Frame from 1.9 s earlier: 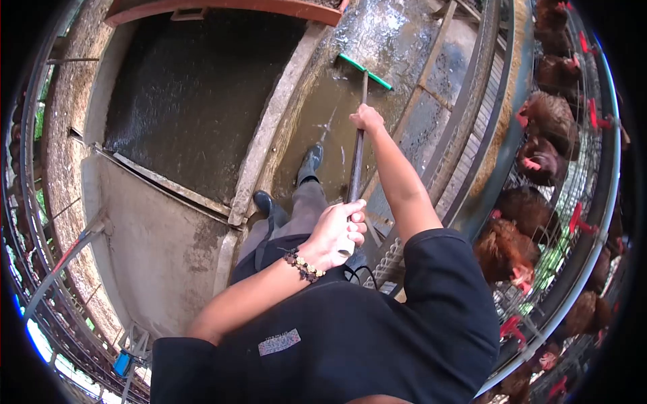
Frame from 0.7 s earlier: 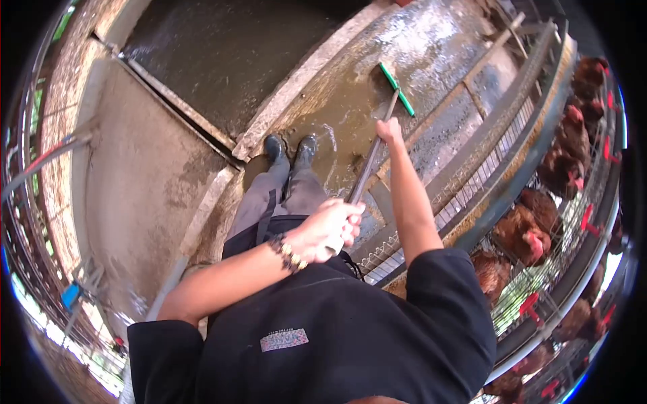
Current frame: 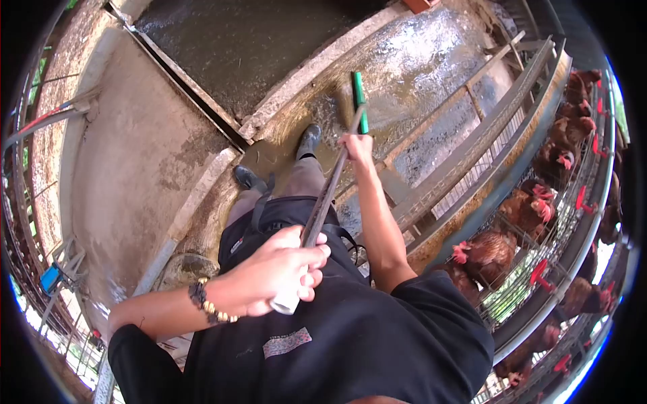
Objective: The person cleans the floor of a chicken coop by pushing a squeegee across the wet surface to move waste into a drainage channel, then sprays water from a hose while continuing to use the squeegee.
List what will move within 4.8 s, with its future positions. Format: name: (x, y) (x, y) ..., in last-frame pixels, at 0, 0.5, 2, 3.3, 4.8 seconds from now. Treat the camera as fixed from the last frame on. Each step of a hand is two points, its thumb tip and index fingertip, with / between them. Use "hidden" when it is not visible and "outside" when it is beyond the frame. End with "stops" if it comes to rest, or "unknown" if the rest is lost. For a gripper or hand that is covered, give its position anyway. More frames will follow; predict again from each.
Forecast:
long-handled green squeegee: (346, 151) (295, 178) (254, 219) (236, 236) (218, 255)
left hand: (331, 250)/(329, 241) (239, 240)/(246, 240) (173, 320)/(173, 299) (182, 290)/(175, 291) (169, 328)/(160, 320)
right hand: (343, 137)/(344, 143) (310, 158)/(313, 162) (256, 206)/(260, 212) (269, 204)/(270, 210) (246, 221)/(249, 225)

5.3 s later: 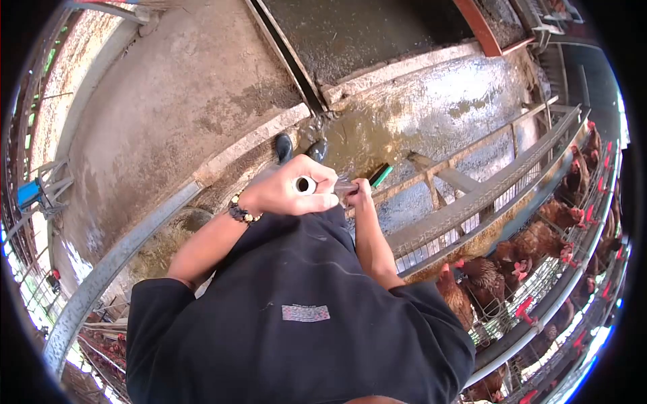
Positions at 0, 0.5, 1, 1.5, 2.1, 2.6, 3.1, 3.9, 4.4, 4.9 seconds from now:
long-handled green squeegee: (350, 188) (361, 179) (349, 167) (322, 183) (257, 204) (285, 180) (340, 169) (291, 74) (301, 150) (305, 175)
left hand: (329, 200)/(306, 196) (359, 293)/(334, 292) (343, 240)/(317, 244) (265, 195)/(246, 198) (169, 222)/(159, 225) (245, 193)/(244, 178) (288, 222)/(264, 221) outside (235, 78)/(232, 60) (273, 141)/(260, 130)
right hand: (353, 180)/(356, 181) (355, 167)/(358, 170) (350, 153)/(352, 156) (339, 171)/(345, 173) (299, 190)/(301, 193) (303, 167)/(304, 171) (353, 148)/(353, 150) (317, 102)/(319, 103) (307, 152)/(303, 147) (320, 172)/(317, 169)

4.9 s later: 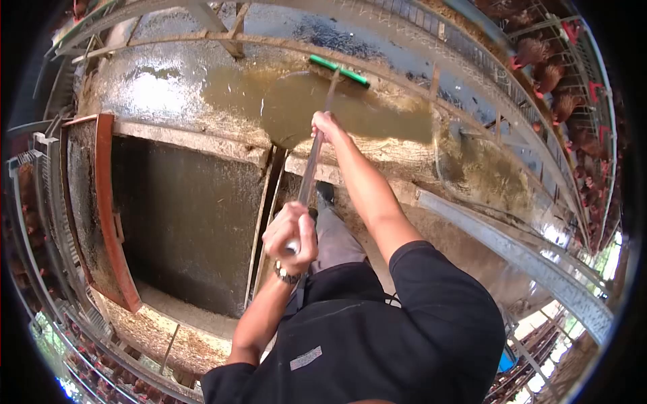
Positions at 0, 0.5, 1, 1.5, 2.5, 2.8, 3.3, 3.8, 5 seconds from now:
long-handled green squeegee: (320, 136) (306, 176) (424, 158) (388, 157) (380, 153) (312, 169) (321, 135) (277, 189) (310, 199)
left hand: (301, 212)/(302, 230) (370, 304)/(353, 316) (394, 194)/(399, 215) (369, 259)/(348, 269) (336, 216)/(327, 227) (248, 287)/(254, 298) (285, 239)/(282, 248) (249, 305)/(251, 315) outside
right hand: (314, 117)/(314, 121) (277, 159)/(281, 164) (415, 141)/(415, 142) (361, 147)/(358, 153) (376, 148)/(373, 151) (302, 155)/(301, 163) (320, 118)/(323, 123) (281, 162)/(286, 167) (348, 240)/(350, 232)

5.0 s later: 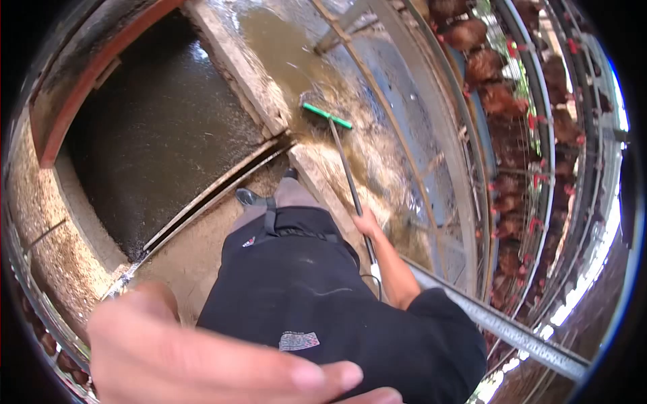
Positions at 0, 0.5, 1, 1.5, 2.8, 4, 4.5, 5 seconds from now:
long-handled green squeegee: (347, 172) (318, 66) outside (285, 17) (303, 48) (338, 90) (359, 116) (353, 98)
left hand: (257, 344)/(284, 343) (217, 220)/(223, 207) (274, 280)/(280, 283) (259, 270)/(263, 273) (222, 264)/(224, 262) (334, 159)/(334, 146) (352, 146)/(351, 137) (334, 115)/(338, 108)
right hand: (355, 215)/(356, 212) (335, 103)/(336, 104) (284, 16)/(285, 16) (318, 55)/(320, 45) (333, 90)/(333, 83) (346, 137)/(339, 127) (380, 182)/(371, 176) (349, 154)/(343, 150)

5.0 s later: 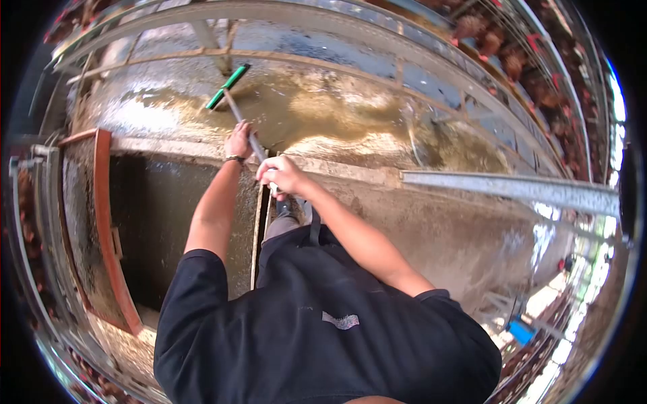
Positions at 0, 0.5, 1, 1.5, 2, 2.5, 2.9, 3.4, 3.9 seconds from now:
long-handled green squeegee: (241, 119) (258, 147) (304, 151) (308, 141) (356, 171) (428, 141) (403, 136) (385, 154) (412, 129)
left hand: (254, 134)/(251, 127) (265, 173)/(268, 153) (300, 157)/(302, 145) (302, 164)/(304, 147) (331, 178)/(333, 170) (421, 164)/(416, 161) (384, 156)/(389, 152) (362, 167)/(363, 163) (404, 145)/(408, 139)
right hand: (266, 177)/(260, 179) (291, 233)/(292, 230) (370, 249)/(368, 224) (345, 217)/(340, 201) (428, 247)/(422, 246) (432, 199)/(433, 192) (390, 187)/(388, 192) (455, 252)/(442, 247) (404, 168)/(400, 170)

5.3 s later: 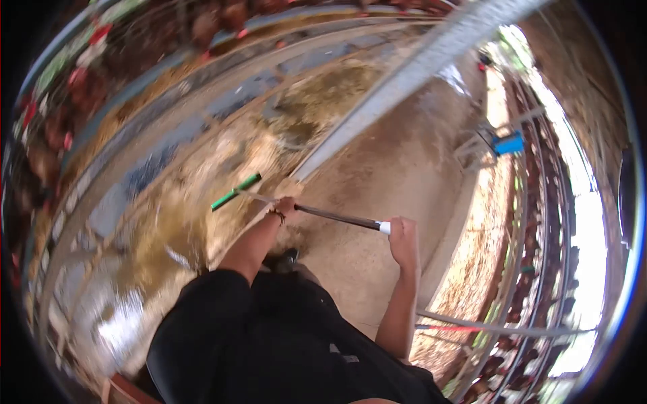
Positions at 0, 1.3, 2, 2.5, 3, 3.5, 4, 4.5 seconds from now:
long-handled green squeegee: (295, 207) (222, 217) (167, 261) (189, 273) (178, 276) (173, 284) (202, 291) (182, 254)
left hand: (297, 210)/(294, 209) (263, 211)/(258, 211) (193, 255)/(188, 246) (204, 261)/(202, 257) (198, 253)/(192, 263) (186, 274)/(182, 274) (219, 271)/(214, 270) (191, 232)/(191, 240)
right hand: (396, 218)/(385, 223) (320, 202)/(319, 211) (220, 283)/(227, 283) (230, 313)/(243, 313) (233, 313)/(232, 298) (195, 309)/(205, 309) (235, 345)/(250, 337) (191, 285)/(201, 288)

